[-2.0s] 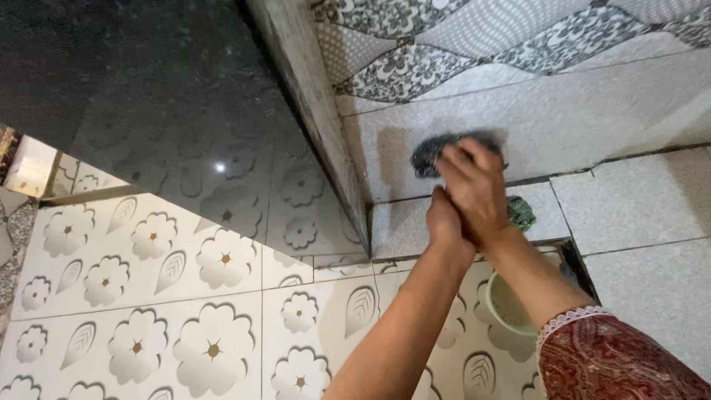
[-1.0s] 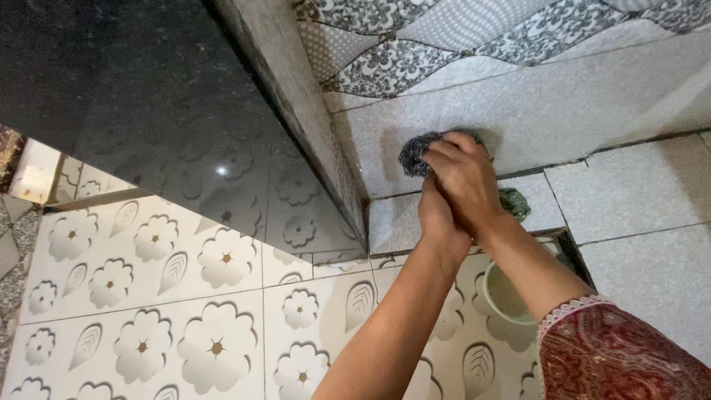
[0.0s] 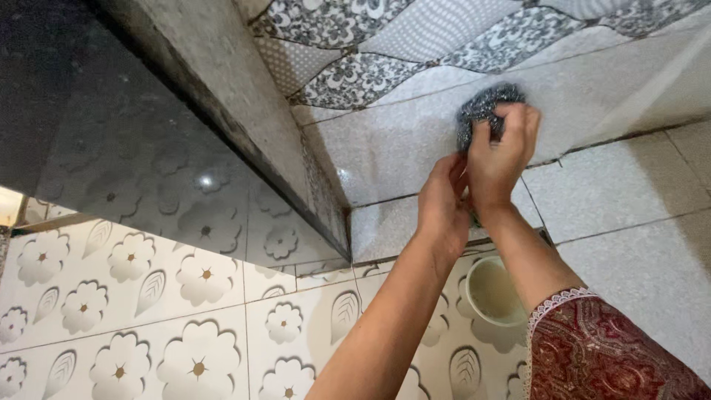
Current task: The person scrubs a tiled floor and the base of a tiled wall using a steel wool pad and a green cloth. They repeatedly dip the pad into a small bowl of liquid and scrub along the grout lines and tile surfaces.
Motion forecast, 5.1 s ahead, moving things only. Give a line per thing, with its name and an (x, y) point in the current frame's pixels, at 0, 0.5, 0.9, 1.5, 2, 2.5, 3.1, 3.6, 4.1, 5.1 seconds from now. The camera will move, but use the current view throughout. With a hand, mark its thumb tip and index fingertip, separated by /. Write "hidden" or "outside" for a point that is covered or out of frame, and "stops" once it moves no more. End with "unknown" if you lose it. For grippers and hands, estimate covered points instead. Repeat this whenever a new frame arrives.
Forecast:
steel wool pad: (487, 113) (509, 129) (557, 81) (498, 256) (490, 282) (518, 276) (544, 275) (520, 267) (593, 62) (486, 74)
left hand: (450, 158)/(468, 150) (449, 164)/(456, 159) (448, 168)/(448, 167) (472, 264)/(467, 264) (472, 269)/(467, 267) (446, 249)/(445, 251) (453, 246)/(451, 247) (457, 248)/(457, 250) (468, 202)/(471, 199) (458, 196)/(461, 195)
right hand: (482, 121)/(495, 110) (523, 120)/(549, 114) (541, 92)/(570, 75) (504, 266)/(510, 248) (492, 287)/(497, 280) (516, 269)/(513, 264) (555, 265)/(542, 263) (534, 263)/(532, 256) (571, 99)/(590, 68) unknown

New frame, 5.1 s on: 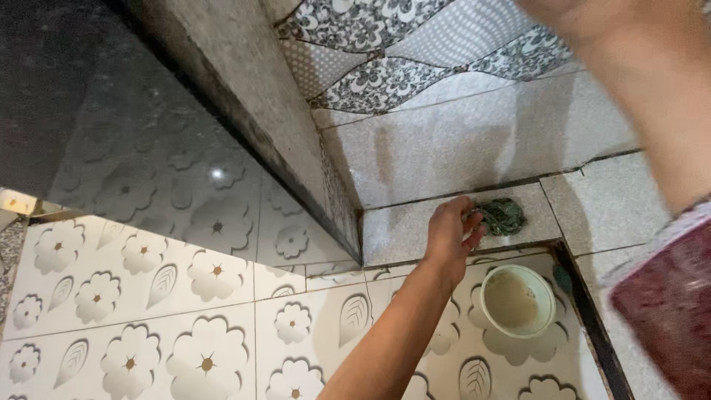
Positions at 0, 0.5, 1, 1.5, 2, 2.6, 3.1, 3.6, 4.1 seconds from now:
steel wool pad: (498, 80) (452, 85) outside outside outside (474, 7) (479, 2) outside (413, 21)
left hand: (467, 203)/(470, 202) (463, 205)/(467, 204) (468, 182)/(475, 185) (479, 79)/outside (458, 61)/outside (451, 53)/(439, 24) (446, 52)/(445, 12) (406, 63)/(395, 32) (393, 90)/(379, 64)

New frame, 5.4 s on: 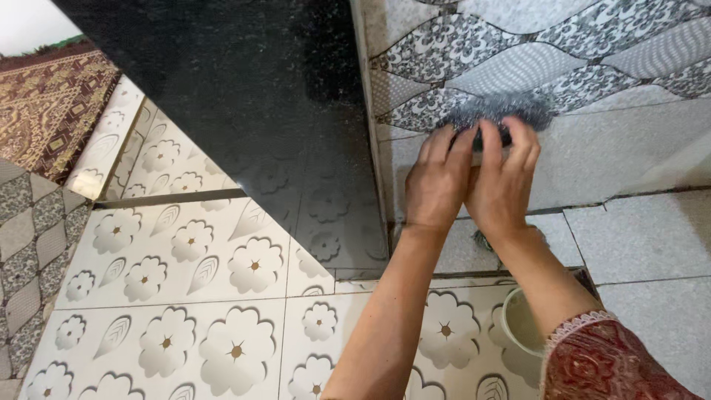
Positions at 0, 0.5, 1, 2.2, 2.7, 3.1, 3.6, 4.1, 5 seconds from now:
steel wool pad: (497, 116) (493, 113) (522, 112) (554, 143) (584, 114) (612, 78) (590, 98) (598, 116) (636, 157)
left hand: (468, 151)/(470, 120) (463, 149)/(468, 119) (487, 157)/(497, 124) (533, 188)/(540, 157) (546, 174)/(560, 135) (560, 154)/(577, 110) (558, 165)/(570, 121) (593, 158)/(600, 112) (533, 176)/(543, 157)
right hand: (478, 149)/(486, 114) (473, 154)/(482, 117) (497, 151)/(513, 117) (545, 162)/(559, 146) (569, 137)/(586, 121) (584, 121)/(604, 97) (577, 131)/(585, 114) (570, 160)/(567, 133) (619, 158)/(648, 162)

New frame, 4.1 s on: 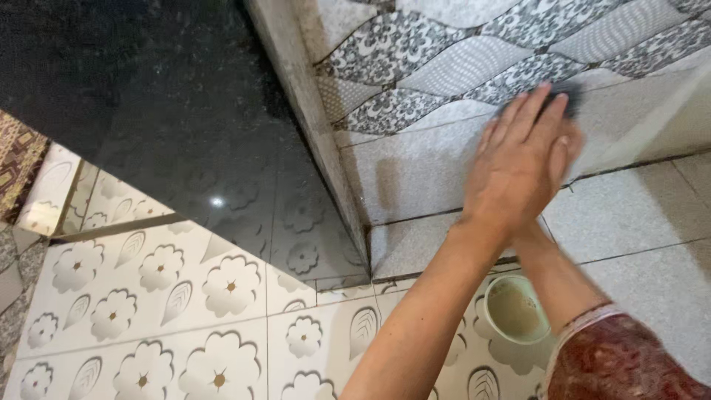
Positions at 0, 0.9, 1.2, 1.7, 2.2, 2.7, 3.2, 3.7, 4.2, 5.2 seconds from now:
steel wool pad: (555, 102) (598, 137) (532, 141) (518, 141) (532, 125) (517, 146) (561, 130) (586, 136) (591, 130) (532, 185)
left hand: (554, 146)/(556, 98) (498, 168)/(506, 148) (487, 174)/(489, 160) (474, 167)/(479, 150) (476, 165)/(478, 143) (487, 167)/(491, 146) (480, 171)/(481, 150) (473, 173)/(479, 153) (533, 164)/(527, 149) (507, 160)/(508, 158)
right hand: (533, 148)/(528, 120) (581, 140)/(610, 140) (521, 153)/(542, 149) (499, 153)/(527, 138) (529, 145)/(552, 123) (506, 163)/(525, 145) (549, 144)/(576, 132) (572, 146)/(569, 141) (575, 138)/(588, 128) (503, 189)/(514, 174)

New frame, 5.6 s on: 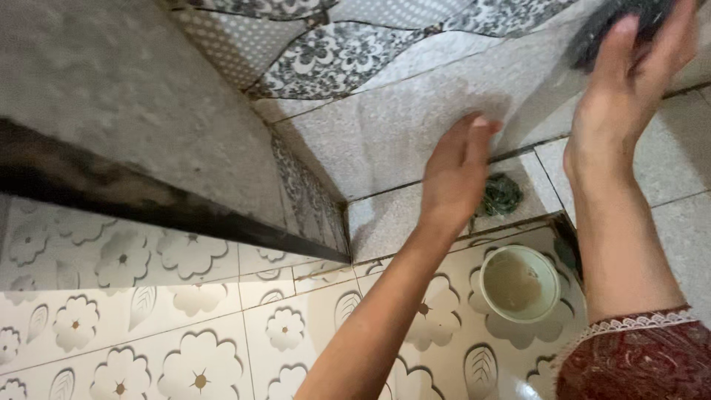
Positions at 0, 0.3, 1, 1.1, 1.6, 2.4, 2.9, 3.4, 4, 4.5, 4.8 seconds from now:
steel wool pad: (617, 28) (463, 114) (371, 198) (389, 192) (494, 165) (463, 171) (462, 175) (446, 177) (486, 169) (424, 188) (366, 200)
left hand: (477, 126)/(488, 127) (443, 196)/(441, 191) (375, 227)/(377, 221) (381, 228)/(381, 222) (401, 224)/(399, 216) (431, 217)/(426, 199) (421, 224)/(422, 212) (411, 221)/(412, 208) (412, 269)/(409, 258) (481, 355)/(468, 345) (471, 335)/(449, 331)
right hand: (594, 72)/(654, 24) (445, 152)/(454, 130) (377, 236)/(363, 212) (388, 229)/(379, 203) (466, 191)/(464, 180) (458, 203)/(455, 181) (450, 215)/(448, 187) (442, 206)/(438, 184) (467, 198)/(469, 182) (407, 215)/(413, 204) (366, 233)/(356, 218)

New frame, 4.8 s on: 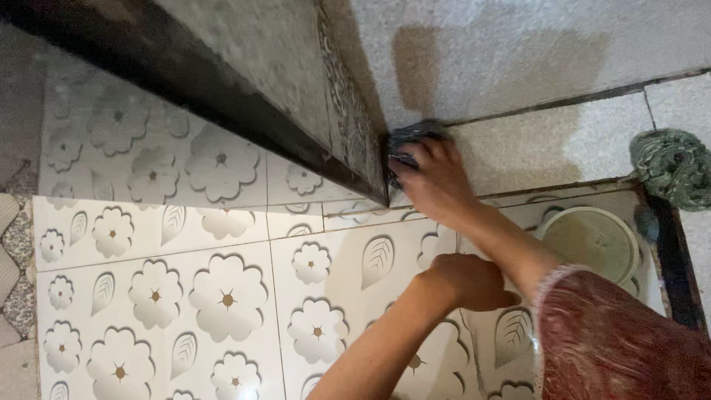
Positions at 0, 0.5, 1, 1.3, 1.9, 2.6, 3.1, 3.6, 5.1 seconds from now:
steel wool pad: (413, 141) (404, 146) (387, 177) (365, 144) (384, 124) outside (289, 26) (358, 88) outside
left hand: (514, 301)/(487, 292) (494, 280)/(483, 269) (474, 264)/(462, 256) (460, 215)/(464, 203) (425, 171)/(453, 153) (379, 147)/(447, 123) (402, 172)/(455, 144) (417, 152)/(462, 147) (409, 159)/(456, 120)
right hand: (409, 179)/(400, 161) (402, 183)/(389, 164) (391, 170)/(387, 154) (374, 161)/(374, 127) (381, 144)/(397, 82) (306, 62)/outside (309, 136)/(291, 59) (343, 115)/(333, 70) (365, 74)/(331, 14)

